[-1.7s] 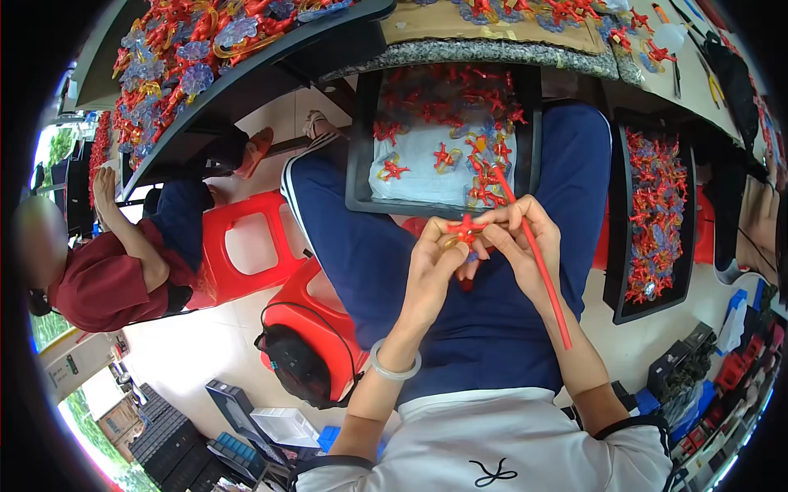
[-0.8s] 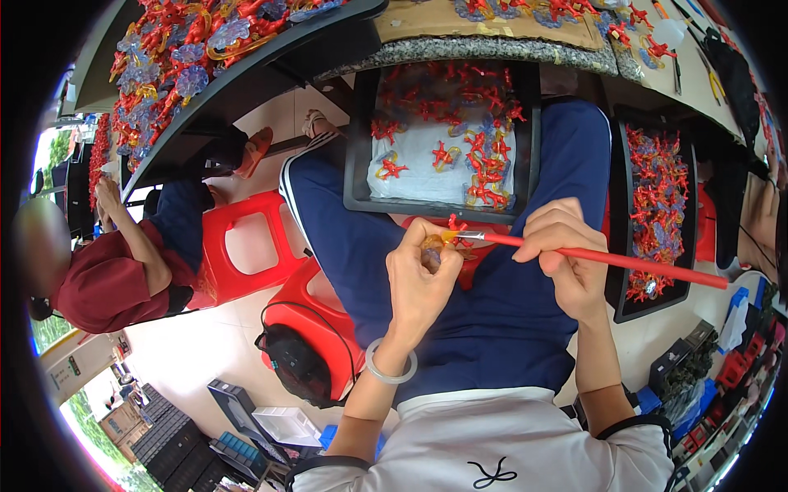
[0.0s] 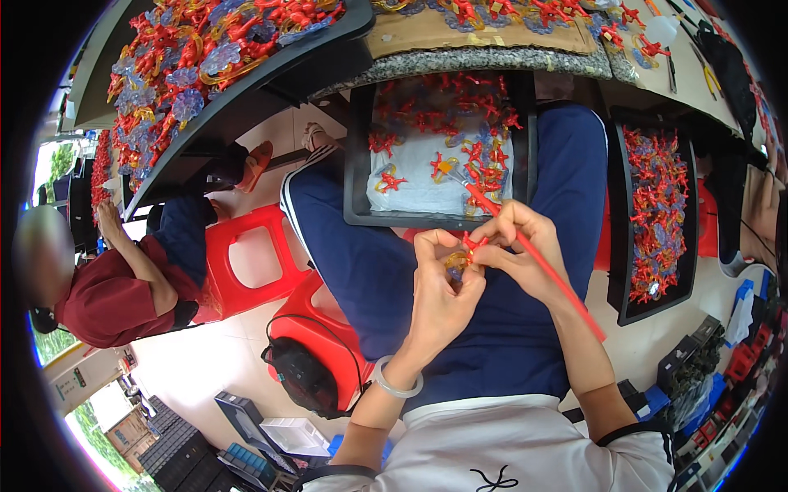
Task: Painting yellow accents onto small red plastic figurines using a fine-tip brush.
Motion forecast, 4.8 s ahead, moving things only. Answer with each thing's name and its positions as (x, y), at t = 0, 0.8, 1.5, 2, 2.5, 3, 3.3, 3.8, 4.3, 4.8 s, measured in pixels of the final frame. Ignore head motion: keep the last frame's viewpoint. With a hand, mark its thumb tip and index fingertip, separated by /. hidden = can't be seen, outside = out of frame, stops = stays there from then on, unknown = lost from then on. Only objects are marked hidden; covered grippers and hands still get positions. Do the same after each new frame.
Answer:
red-handled paintbrush: (531, 250) (523, 236) (539, 236) (551, 232) (594, 280) (585, 298) (583, 299) (588, 284) (546, 255) (526, 230)
red figurine with blue base: (465, 252) (468, 259) (467, 242) (458, 245) (442, 243) (442, 243) (443, 243) (445, 242) (459, 256) (475, 268)
left hand: (474, 267)/(449, 245) (473, 272)/(451, 242) (476, 260)/(446, 220) (467, 261)/(437, 226) (449, 256)/(417, 226) (445, 257)/(415, 228) unknown
right hand: (476, 247)/(512, 242) (475, 243)/(510, 233) (492, 232)/(528, 239) (518, 215)/(525, 211) (539, 294)/(528, 268) (516, 315)/(515, 276) (508, 312)/(512, 279) (507, 304)/(504, 270) (483, 235)/(494, 230) (470, 246)/(503, 232)

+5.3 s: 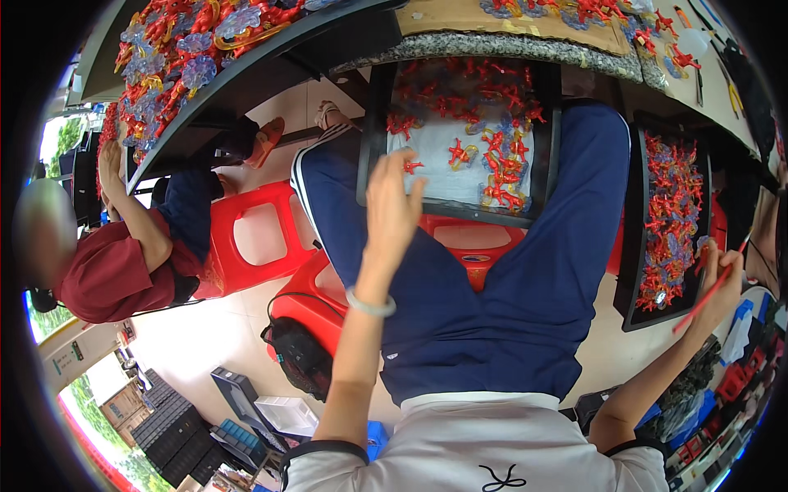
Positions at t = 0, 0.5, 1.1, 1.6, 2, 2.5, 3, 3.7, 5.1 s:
red-handled paintbrush: (714, 287) (651, 248) (577, 234) (590, 269) (607, 264) (637, 193) (617, 174) (614, 272) (633, 250)
red figurine with blue base: (409, 165) (411, 162) (449, 185) (448, 199) (458, 204) (478, 219) (466, 209) (473, 212) (478, 207)
left hand: (421, 182)/(412, 158) (394, 166)/(401, 152) (468, 207)/(448, 163) (472, 220)/(458, 201) (474, 228)/(462, 206) (479, 240)/(489, 225) (481, 238)/(473, 214) (475, 234)/(461, 209) (481, 234)/(477, 198)
right hand: (714, 244)/(718, 266) (638, 209)/(637, 219) (570, 246)/(540, 196) (525, 268)/(521, 239) (521, 258)/(522, 241) (577, 195)/(564, 202) (534, 203)/(532, 209) (538, 245)/(551, 228) (558, 229)/(559, 221)

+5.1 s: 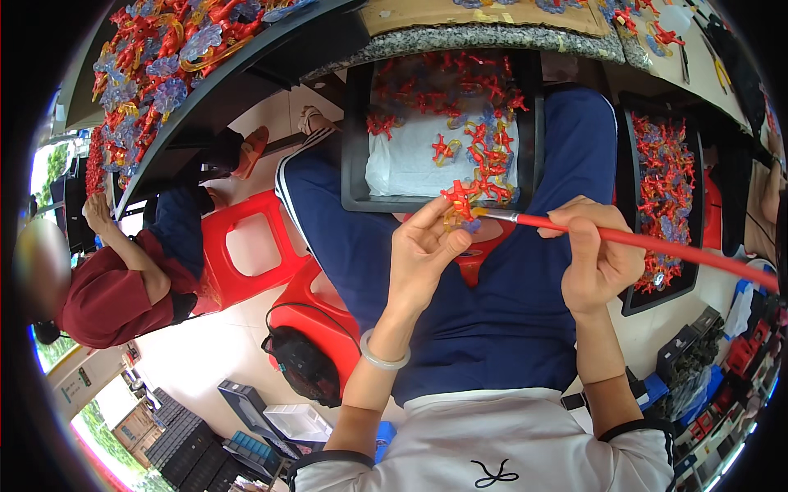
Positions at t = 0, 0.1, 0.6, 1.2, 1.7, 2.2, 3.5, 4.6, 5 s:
red-handled paintbrush: (625, 239) (609, 256) (602, 273) (607, 263) (615, 250) (616, 255) (615, 235) (583, 216) (523, 214)
red figurine with blue base: (461, 205) (458, 206) (454, 207) (460, 220) (462, 220) (463, 220) (468, 228) (460, 217) (469, 237)
left hand: (468, 232)/(462, 194) (472, 229)/(451, 188) (478, 230)/(447, 182) (472, 238)/(457, 198) (471, 239)/(459, 199) (469, 238)/(458, 201) (470, 242)/(465, 207) (482, 243)/(463, 198) (472, 243)/(453, 203)
right hand: (545, 221)/(546, 213) (531, 231)/(536, 224) (515, 253)/(529, 236) (525, 236)/(530, 229) (519, 234)/(528, 224) (522, 232)/(526, 228) (519, 221)/(522, 221) (536, 204)/(533, 196) (484, 221)/(509, 215)

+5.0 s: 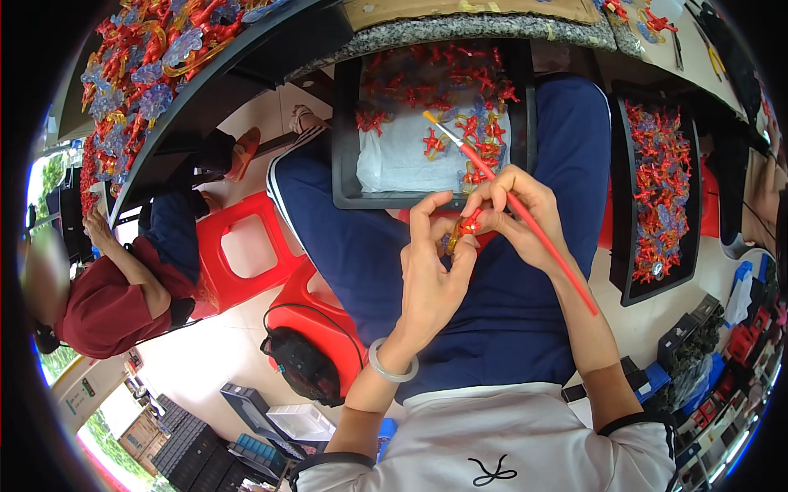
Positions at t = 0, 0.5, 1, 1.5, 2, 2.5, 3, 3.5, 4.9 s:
red-handled paintbrush: (517, 207) (519, 200) (534, 201) (530, 198) (536, 209) (538, 236) (577, 233) hidden (509, 190)
red figurine with blue base: (463, 231) (460, 232) (467, 229) (466, 233) (459, 221) (449, 220) (509, 206) hidden hidden
red figurine with blue base: (374, 121) (374, 121) (374, 121) (374, 121) (374, 121) (374, 121) (374, 121) hidden (468, 198)
left hand: (467, 237)/(445, 197) (460, 241)/(442, 202) (477, 240)/(461, 201) (467, 245)/(459, 201) (460, 236)/(457, 195) (446, 226)/(458, 200) (492, 234)/(477, 192) (409, 116)/(402, 108) (473, 216)/(466, 203)
right hand: (478, 214)/(503, 208) (469, 208)/(501, 194) (475, 200)/(508, 193) (471, 205)/(504, 198) (474, 193)/(504, 192) (468, 201)/(507, 205) (532, 206)/(559, 220) (681, 203)/(681, 219) (476, 202)/(508, 206)

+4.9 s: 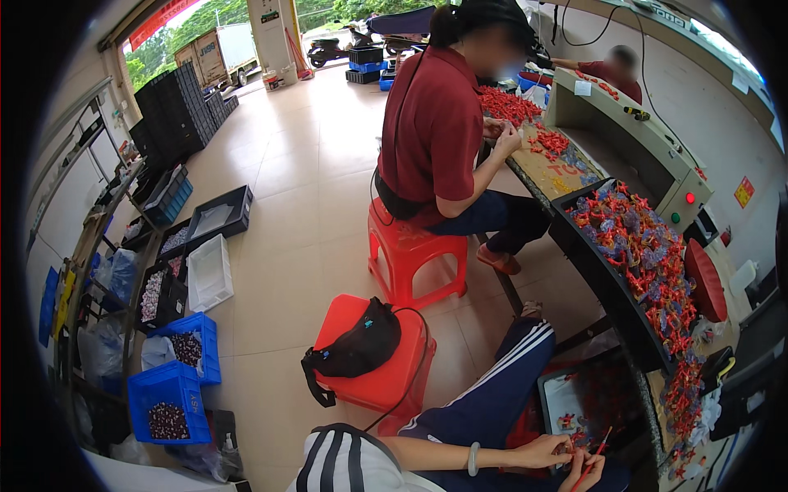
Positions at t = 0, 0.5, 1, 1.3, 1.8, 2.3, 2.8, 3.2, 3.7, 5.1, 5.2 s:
red-handled paintbrush: (593, 460) (584, 466) (583, 480) (579, 490) (586, 486) (577, 488) outside outside outside outside outside
red figurine with blue base: (575, 448) (567, 455) (567, 463) (563, 474) (578, 451) (568, 453) (560, 451) (561, 455) (559, 460) (563, 467) (565, 467)
left hand: (571, 454)/(571, 448) (562, 464)/(563, 460) (559, 469)/(571, 455) (558, 481)/(565, 471) (572, 463)/(583, 436) (558, 458)/(573, 440) (558, 453)/(568, 448) (558, 456)/(567, 454) (554, 464)/(563, 460) (550, 469)/(580, 451) (550, 469)/(580, 451)
right hand: (580, 451)/(585, 464) (572, 457)/(579, 466) (580, 463)/(583, 471) (577, 471)/(578, 479) (589, 459)/(587, 473) (580, 460)/(579, 474) (585, 485)/(586, 480) (596, 488)/(588, 480) (592, 489)/(584, 483) (573, 467)/(575, 481) (574, 467)/(577, 481)

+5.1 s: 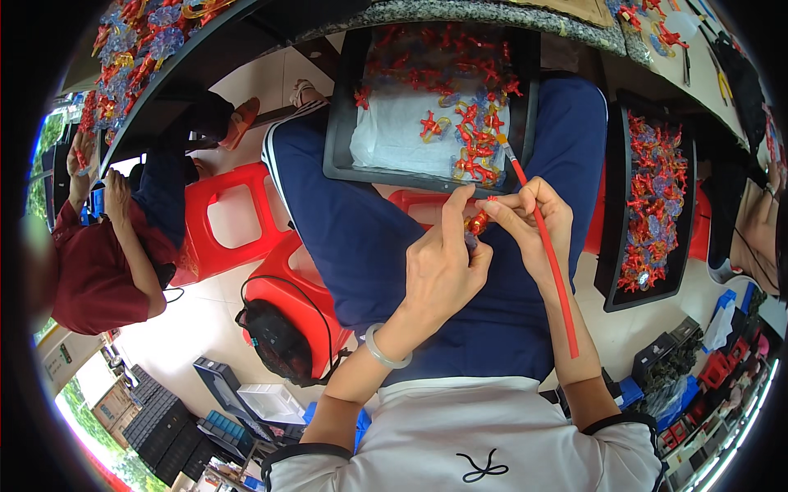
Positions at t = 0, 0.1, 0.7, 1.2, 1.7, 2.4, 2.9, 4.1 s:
red-handled paintbrush: (549, 246) (552, 239) (682, 232) (687, 236) (694, 261) (536, 233) (540, 232) (534, 219)
red figurine with blue base: hidden hidden hidden hidden (67, 249) (469, 189) (477, 210) (482, 199)
left hand: (470, 238)/(466, 186) (472, 237)/(466, 183) (414, 182)/(382, 143) (84, 197)/(91, 184) (112, 206)/(109, 205) (465, 203)/(449, 189) (451, 179)/(460, 190) (451, 187)/(457, 187)
right hand: (492, 203)/(524, 211) (495, 200)/(528, 207) (694, 210)/(690, 218) (694, 206)/(695, 223) (710, 222)/(700, 228) (489, 199)/(523, 213) (497, 191)/(525, 205) (496, 188)/(527, 198)

